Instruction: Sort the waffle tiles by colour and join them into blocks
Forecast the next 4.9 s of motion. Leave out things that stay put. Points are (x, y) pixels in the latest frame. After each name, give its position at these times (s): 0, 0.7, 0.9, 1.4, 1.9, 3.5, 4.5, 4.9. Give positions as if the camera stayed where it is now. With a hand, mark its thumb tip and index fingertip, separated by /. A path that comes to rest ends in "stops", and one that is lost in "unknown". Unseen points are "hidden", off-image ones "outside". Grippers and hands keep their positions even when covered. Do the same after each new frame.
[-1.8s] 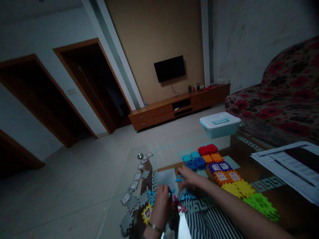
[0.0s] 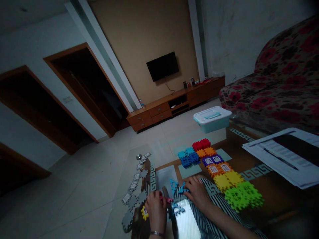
light blue triangle tile: (183, 189) (184, 186) (184, 185) (184, 185) (194, 174) (198, 168) stops
light blue triangle tile: (174, 185) (176, 184) (173, 183) (176, 204) hidden hidden hidden hidden
red triangle tile: hidden hidden hidden hidden (155, 207) (155, 207) (179, 207) (189, 207)
left hand: (162, 198)/(164, 197) (171, 182)/(176, 181) (166, 186)/(171, 183) (169, 211)/(172, 202) unknown
right hand: (187, 192)/(185, 189) (187, 189)/(186, 185) (188, 188)/(186, 184) (189, 188)/(186, 184) (197, 173)/(195, 174) (205, 219)/(197, 218) (183, 203)/(180, 204) (194, 210)/(190, 203)

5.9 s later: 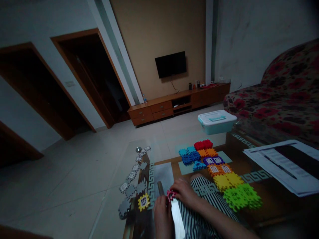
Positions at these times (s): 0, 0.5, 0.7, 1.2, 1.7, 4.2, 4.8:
red triangle tile: (170, 196) (184, 172) (187, 169) stops
pink triangle tile: (170, 196) (186, 170) (189, 167) hidden hidden hidden hidden
grey waffle tile: (142, 187) (142, 187) (142, 187) (142, 187) (142, 187) (193, 180) (195, 179)
grey waffle tile: (125, 207) (125, 207) (125, 207) (125, 207) (122, 206) (176, 196) (183, 195)
left hand: (167, 202)/(170, 203) (180, 177)/(183, 178) (182, 173)/(185, 175) (173, 175)/(179, 169) (125, 214)/(128, 203) (175, 210)/(181, 205) (177, 209)/(181, 198)
right hand: (174, 194)/(170, 193) (196, 198)/(187, 195) (194, 197)/(186, 195) (195, 199)/(187, 200) (153, 195)/(144, 191) (200, 201)/(191, 189) (202, 192)/(195, 188)

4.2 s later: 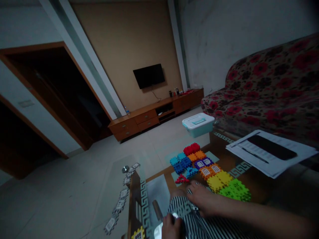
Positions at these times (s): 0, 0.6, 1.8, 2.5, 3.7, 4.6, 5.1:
grey waffle tile: (189, 191) (191, 190) hidden hidden (200, 183) stops
grey waffle tile: (175, 216) (183, 213) hidden hidden (190, 188) stops
grey window tile: (110, 225) (110, 225) (110, 225) (119, 232) (187, 215) (196, 203) hidden
grey window tile: (120, 205) (120, 205) (120, 205) (127, 220) (205, 198) (204, 197) hidden
grey window tile: (124, 193) (124, 193) (124, 193) (124, 193) (124, 193) (124, 193) (127, 181)
left hand: (177, 234)/(182, 226) (179, 233)/(181, 217) (136, 211)/(137, 199) outside/(123, 225) (189, 234)/(190, 219) (183, 203)/(186, 195) (134, 184)/(131, 178)
right hand: (201, 215)/(189, 202) (201, 202)/(193, 200) (192, 187)/(181, 185) (130, 218)/(126, 220) (214, 217)/(205, 206) (208, 196)/(202, 194) (155, 181)/(149, 173)

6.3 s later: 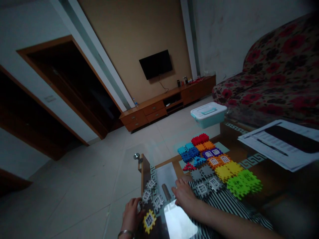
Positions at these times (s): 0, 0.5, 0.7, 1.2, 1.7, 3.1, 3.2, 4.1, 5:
grey window tile: (141, 206) (137, 210) (137, 205) (213, 178) (201, 191) hidden hidden hidden hidden
grey window tile: (147, 196) (147, 196) (147, 196) (147, 196) (147, 196) (152, 186) (152, 186) (213, 174) (219, 176)
left hand: (140, 210)/(142, 200) (136, 217)/(136, 201) (139, 209)/(138, 197) (210, 190)/(212, 179) (165, 189)/(165, 177) (151, 187)/(151, 180) (152, 188)/(152, 179) (211, 183)/(208, 168) (214, 189)/(213, 168)
right hand: (177, 202)/(172, 191) (200, 196)/(182, 186) (204, 193)/(186, 184) (228, 170)/(213, 160) (205, 193)/(195, 190) (207, 197)/(193, 182) (206, 193)/(194, 180) (231, 174)/(221, 167) (236, 180)/(226, 174)

